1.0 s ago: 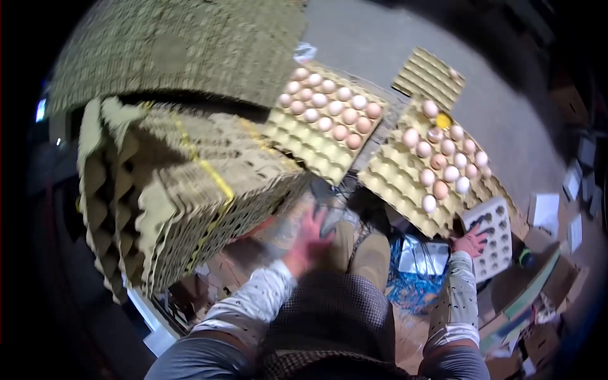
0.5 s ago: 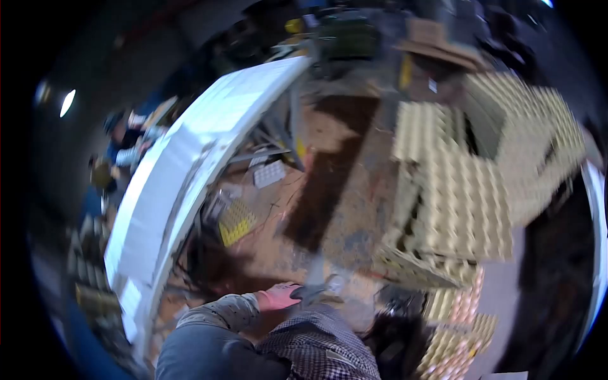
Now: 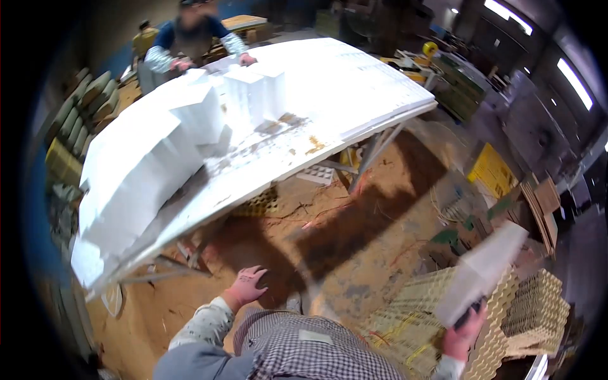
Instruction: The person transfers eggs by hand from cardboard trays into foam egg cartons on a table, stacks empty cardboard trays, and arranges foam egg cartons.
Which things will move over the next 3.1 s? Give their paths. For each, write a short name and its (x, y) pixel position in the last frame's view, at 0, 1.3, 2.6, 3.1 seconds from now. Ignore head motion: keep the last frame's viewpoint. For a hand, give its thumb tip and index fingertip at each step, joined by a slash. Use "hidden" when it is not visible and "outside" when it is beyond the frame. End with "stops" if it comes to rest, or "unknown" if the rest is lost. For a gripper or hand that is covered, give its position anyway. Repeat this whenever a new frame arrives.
white foam egg carton: (483, 273) (294, 118) (282, 91) (271, 91)
white foam egg carton: hidden (236, 148) (260, 130) (260, 130)
white foam egg carton: hidden hidden (218, 112) (244, 102)
left hand: (267, 289)/(266, 271) (246, 171)/(247, 157) (232, 121)/(215, 109) (250, 108)/(237, 105)
right hand: (459, 316)/(474, 307) (328, 127)/(318, 122) (296, 113)/(285, 103) (280, 107)/(275, 103)

